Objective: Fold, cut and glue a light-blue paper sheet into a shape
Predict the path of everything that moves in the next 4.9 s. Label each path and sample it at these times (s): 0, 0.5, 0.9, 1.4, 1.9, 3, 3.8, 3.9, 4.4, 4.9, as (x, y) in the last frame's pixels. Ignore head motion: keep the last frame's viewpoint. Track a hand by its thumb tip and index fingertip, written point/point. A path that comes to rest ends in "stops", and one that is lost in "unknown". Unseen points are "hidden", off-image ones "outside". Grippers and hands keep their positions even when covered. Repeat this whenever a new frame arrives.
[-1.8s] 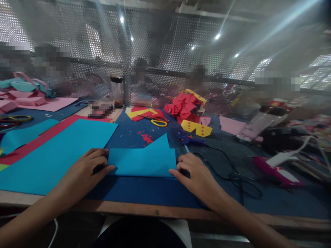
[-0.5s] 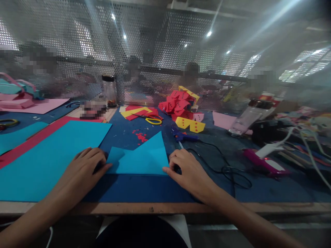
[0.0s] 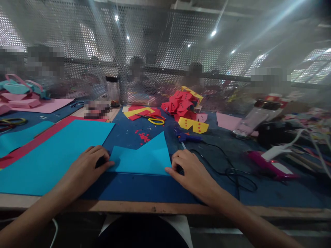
light-blue paper piece with a pointed corner: (142, 158) (142, 158) (142, 159) (142, 159) (141, 159) (139, 159) (133, 159) (134, 159) (137, 159) (140, 159)
left hand: (116, 160)/(107, 163) (115, 159)/(112, 153) (113, 163)/(117, 166) (114, 189)/(123, 170) (118, 197)/(122, 171) (131, 206)/(134, 176) (131, 204)/(133, 176) (130, 204)/(133, 175) (130, 204)/(133, 175) (130, 205)/(134, 178)
right hand: (166, 169)/(175, 173) (167, 169)/(175, 173) (167, 169)/(175, 172) (168, 169)/(175, 172) (167, 169)/(175, 173) (165, 167)/(165, 168) (138, 172)/(138, 171) (141, 172)/(140, 171) (161, 173)/(158, 173) (179, 174)/(174, 175)

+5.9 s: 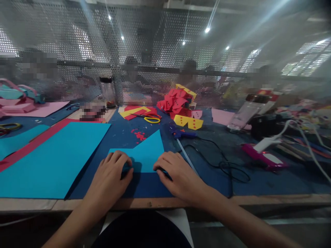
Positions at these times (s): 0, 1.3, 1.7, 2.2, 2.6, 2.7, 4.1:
left hand: (130, 167)/(130, 167) (120, 166)/(125, 162) (111, 167)/(118, 160) (103, 168)/(112, 160) (98, 169)/(111, 160) (97, 169)/(110, 159) (126, 177)/(133, 173)

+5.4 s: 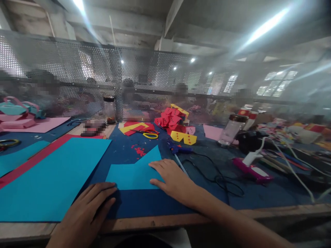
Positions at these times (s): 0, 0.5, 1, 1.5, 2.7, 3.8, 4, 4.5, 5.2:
light-blue paper piece with a pointed corner: (137, 174) (141, 179) (143, 179) (142, 179) (136, 173) (139, 180) stops
left hand: (114, 201)/(119, 191) (120, 171)/(122, 163) (144, 164)/(147, 159) (145, 163)/(148, 160) (112, 160)/(103, 167) (133, 173)/(142, 165) (133, 173)/(142, 167) stops
right hand: (150, 182)/(148, 166) (151, 179)/(150, 167) (156, 176)/(150, 169) (157, 173)/(150, 170) (152, 145)/(150, 144) (152, 154)/(147, 148) (152, 152)/(149, 148) (151, 149)/(150, 150) (155, 155)/(150, 155)

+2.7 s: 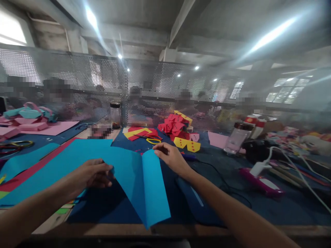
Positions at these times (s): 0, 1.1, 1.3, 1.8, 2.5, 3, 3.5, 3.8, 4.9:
light-blue paper piece with a pointed corner: (139, 178) (141, 185) (140, 187) (140, 188) (141, 188) (140, 189) (140, 188) (139, 188) (144, 189)
left hand: (116, 163)/(107, 170) (135, 178)/(144, 170) (135, 178)/(144, 173) (134, 178)/(145, 173) (136, 177)/(142, 173) (136, 176)/(142, 172) (139, 178)/(144, 173) (140, 178)/(147, 172) (139, 179)/(145, 170)
right hand: (155, 150)/(153, 149) (154, 159)/(150, 154) (155, 158)/(152, 154) (154, 154)/(153, 156) (157, 161)/(153, 161) (157, 164)/(152, 164) (154, 155)/(153, 158) (154, 152)/(150, 157) (158, 163)/(153, 164)

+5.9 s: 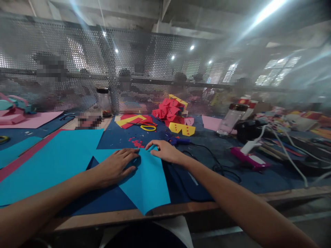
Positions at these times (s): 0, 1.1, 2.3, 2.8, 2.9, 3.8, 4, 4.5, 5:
left hand: (135, 167)/(140, 158) (136, 169)/(141, 159) (137, 172)/(143, 161) (137, 173)/(143, 162) (137, 173)/(143, 162) (139, 178)/(145, 164) stops
right hand: (153, 152)/(146, 150) (152, 151)/(147, 151) (152, 149)/(148, 150) (156, 156)/(149, 157) (156, 155)/(149, 156) (155, 156)/(150, 157) (155, 156)/(150, 157) (155, 159)/(150, 157) (158, 160)/(151, 161)

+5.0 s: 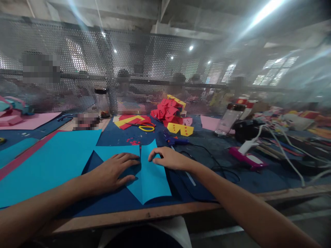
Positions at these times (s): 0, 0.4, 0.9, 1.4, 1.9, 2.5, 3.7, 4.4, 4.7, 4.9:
left hand: (136, 178)/(143, 165) (135, 179)/(143, 170) (135, 179)/(143, 170) (135, 182)/(144, 173) (135, 182)/(145, 173) (134, 181)/(144, 177) (134, 186)/(145, 179) (133, 187)/(144, 184) stops
right hand: (156, 161)/(149, 161) (152, 157)/(149, 157) (153, 163)/(149, 163) (153, 165)/(148, 162) (154, 166)/(149, 165) (154, 166)/(150, 165) (156, 171)/(152, 169) (157, 175)/(151, 171) (159, 175)/(153, 174) (159, 174)/(154, 173)

